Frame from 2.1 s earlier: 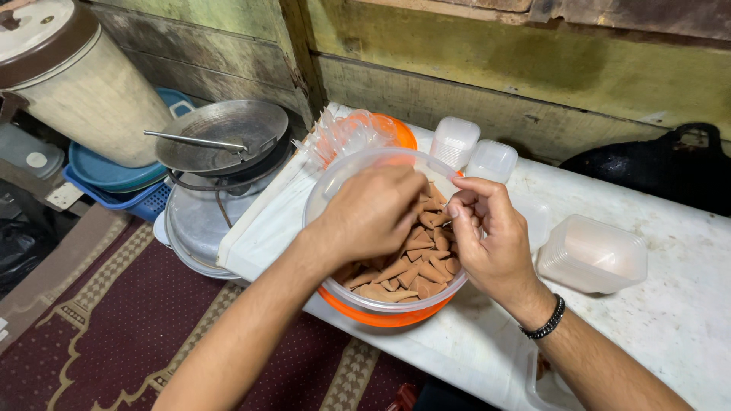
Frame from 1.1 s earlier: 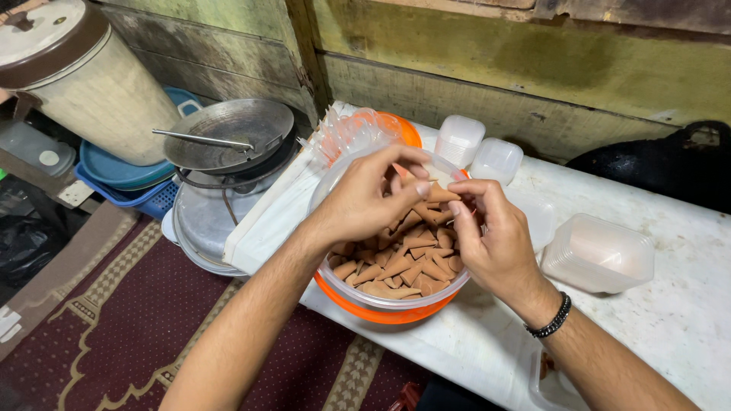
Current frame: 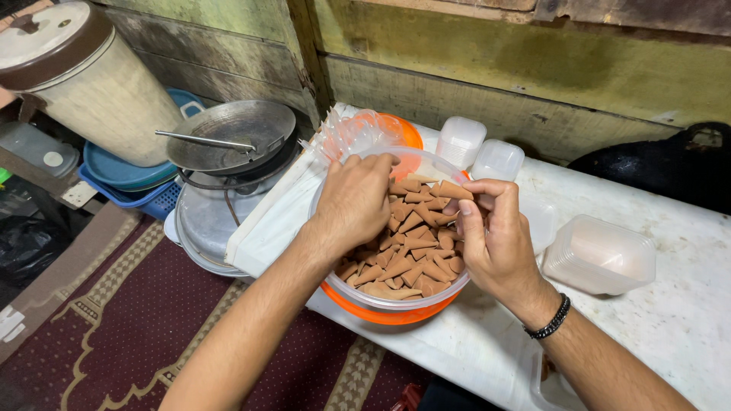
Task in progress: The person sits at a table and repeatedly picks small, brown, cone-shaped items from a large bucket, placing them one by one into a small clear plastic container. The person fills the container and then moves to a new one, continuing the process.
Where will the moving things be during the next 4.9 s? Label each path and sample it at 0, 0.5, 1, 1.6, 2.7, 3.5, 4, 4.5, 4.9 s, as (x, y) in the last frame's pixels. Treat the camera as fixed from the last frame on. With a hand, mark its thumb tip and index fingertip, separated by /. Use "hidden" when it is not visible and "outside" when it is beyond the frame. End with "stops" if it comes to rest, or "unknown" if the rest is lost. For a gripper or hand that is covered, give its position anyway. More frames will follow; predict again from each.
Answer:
brown incense cone: (455, 191) (451, 191) (450, 191) (449, 191) (565, 380) (553, 380) stops
brown incense cone: hidden hidden hidden hidden (548, 329) (553, 335) (566, 344) (591, 387) (574, 386)
left hand: (380, 185)/(395, 165) (370, 189)/(388, 157) (371, 207)/(382, 180) (377, 195)/(389, 168) (536, 336)/(535, 300) (543, 341)/(537, 301) (550, 347)/(543, 302) (543, 343)/(550, 309) (544, 344)/(551, 311)
right hand: (468, 202)/(467, 188) (468, 204)/(467, 188) (469, 203)/(468, 188) (468, 203)/(467, 189) (584, 388)/(582, 388) (582, 387)/(583, 383) (586, 362)/(581, 352) (603, 397)/(603, 392) (577, 393)/(583, 390)

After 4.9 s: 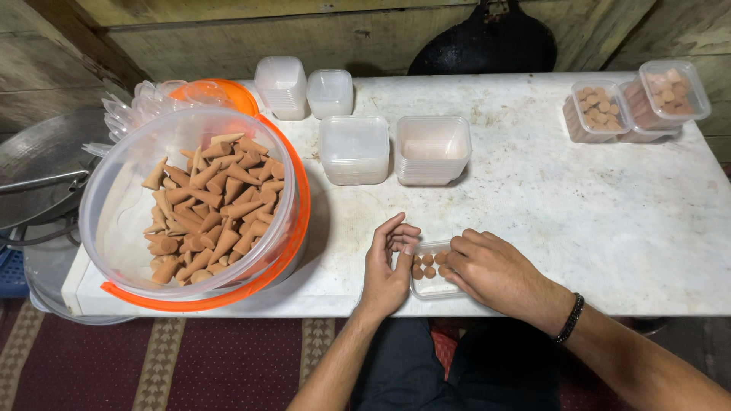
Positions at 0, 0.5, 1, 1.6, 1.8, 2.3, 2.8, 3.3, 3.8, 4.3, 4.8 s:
brown incense cone: hidden hidden hidden hidden hidden hidden hidden hidden (193, 186) (206, 161) (213, 143)
left hand: (408, 246)/(403, 215) (409, 247)/(404, 217) (409, 247)/(403, 217) (394, 258)/(395, 232) (332, 290)/(340, 262) (155, 215)/(167, 197) (254, 228)/(251, 218) (249, 232)/(246, 220) (172, 204)/(170, 191) (178, 206)/(176, 184) (255, 216)/(255, 208)
right hand: (445, 275)/(452, 269) (443, 274)/(449, 269) (462, 272)/(462, 261) (439, 244)/(435, 230) (386, 207)/(375, 200) (238, 129)/(204, 117) (241, 129)/(209, 112) (240, 135)/(209, 119) (210, 193)/(200, 174) (226, 167)/(221, 156) (230, 149)/(230, 134)

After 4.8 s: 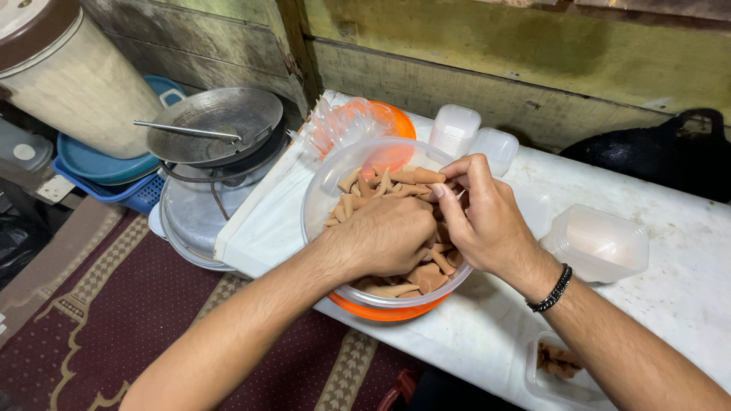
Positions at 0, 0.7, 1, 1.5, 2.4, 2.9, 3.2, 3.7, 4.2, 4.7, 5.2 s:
brown incense cone: (428, 176) (434, 174) (505, 207) (675, 379) (595, 384) (601, 383) hidden hidden hidden hidden hidden
brown incense cone: hidden hidden hidden (652, 374) (565, 330) (566, 332) (596, 354) (616, 378) (565, 382) (559, 382) (553, 383)
left hand: (426, 248)/(423, 239) (423, 254)/(414, 245) (427, 251)/(411, 244) (614, 367)/(607, 359) (545, 331)/(541, 327) (547, 334)/(542, 329) (573, 354)/(571, 348) (593, 391)/(585, 339) (542, 407)/(551, 322) (534, 396)/(548, 319) (535, 395)/(550, 320)
right hand: (442, 187)/(446, 174) (445, 184)/(450, 171) (515, 211)/(521, 199) (657, 381)/(656, 363) (593, 385)/(586, 376) (600, 392)/(590, 373) (609, 384)/(609, 372) (602, 382)/(596, 366) (565, 392)/(558, 388) (546, 387)/(550, 391) (559, 386)/(557, 390)

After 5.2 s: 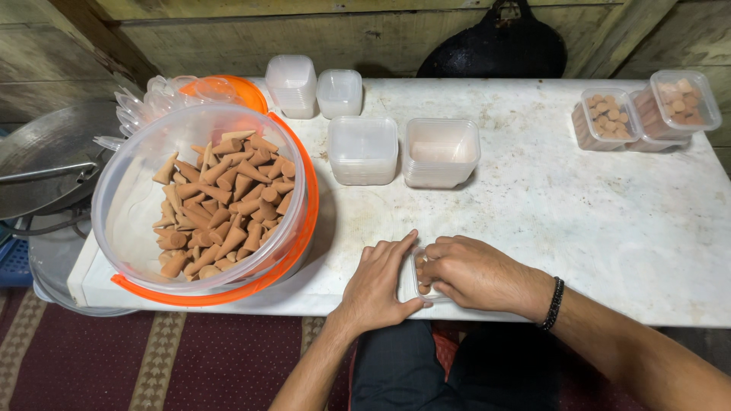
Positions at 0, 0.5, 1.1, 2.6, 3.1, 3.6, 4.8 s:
left hand: (421, 302)/(415, 233) (425, 304)/(416, 233) (392, 300)/(390, 246) (157, 219)/(159, 213) (201, 258)/(193, 240) (194, 211)/(183, 162) (184, 206)/(187, 194)
right hand: (435, 287)/(436, 291) (447, 279)/(446, 281) (417, 226)/(402, 199) (230, 161)/(206, 142) (232, 164)/(210, 144) (198, 200)/(177, 183) (238, 168)/(238, 148)

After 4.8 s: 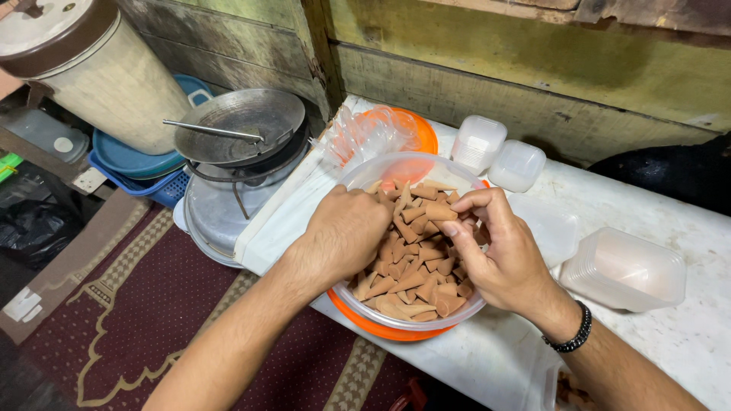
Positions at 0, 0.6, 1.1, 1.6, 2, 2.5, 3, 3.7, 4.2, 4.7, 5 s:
brown incense cone: (441, 212) (439, 214) (437, 212) (617, 311) (616, 403) (569, 408) stops
brown incense cone: hidden hidden hidden (610, 380) (559, 333) (564, 344) (565, 346) (568, 349) (578, 361) outside outside
left hand: (371, 229)/(375, 218) (371, 247)/(369, 233) (385, 236)/(385, 223) (586, 378)/(599, 363) (544, 338)/(554, 325) (550, 346)/(561, 335) (553, 349)/(562, 337) (554, 350)/(564, 340) (561, 356)/(572, 348) (566, 361)/(591, 358) (568, 364)/(598, 365)
right hand: (449, 224)/(458, 208) (449, 225)/(455, 210) (448, 221)/(455, 208) (629, 328)/(645, 318) outside/(629, 407) (582, 409)/outside (574, 410)/outside (600, 409)/(592, 405) (602, 377)/(598, 371) outside outside

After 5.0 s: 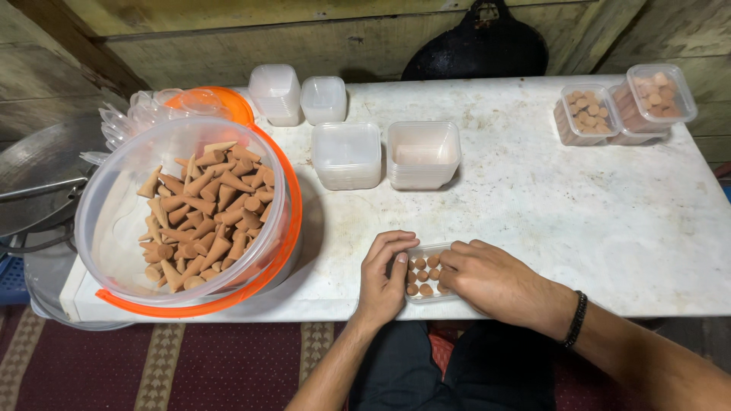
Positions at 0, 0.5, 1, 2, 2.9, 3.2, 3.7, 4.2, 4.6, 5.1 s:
left hand: (400, 253)/(419, 241) (401, 252)/(419, 242) (401, 252)/(419, 242) (401, 252)/(419, 242) (299, 285)/(314, 271) (146, 266)/(166, 248) (153, 175)/(169, 169) (209, 164)/(203, 157) (198, 168)/(196, 161) (192, 181)/(194, 177)
right hand: (446, 283)/(446, 284) (437, 284)/(441, 286) (443, 288)/(444, 289) (452, 280)/(447, 286) (345, 196)/(330, 181) (231, 153)/(212, 139) (233, 140)/(202, 120) (233, 144)/(204, 121) (230, 148)/(202, 124) (212, 177)/(185, 144)

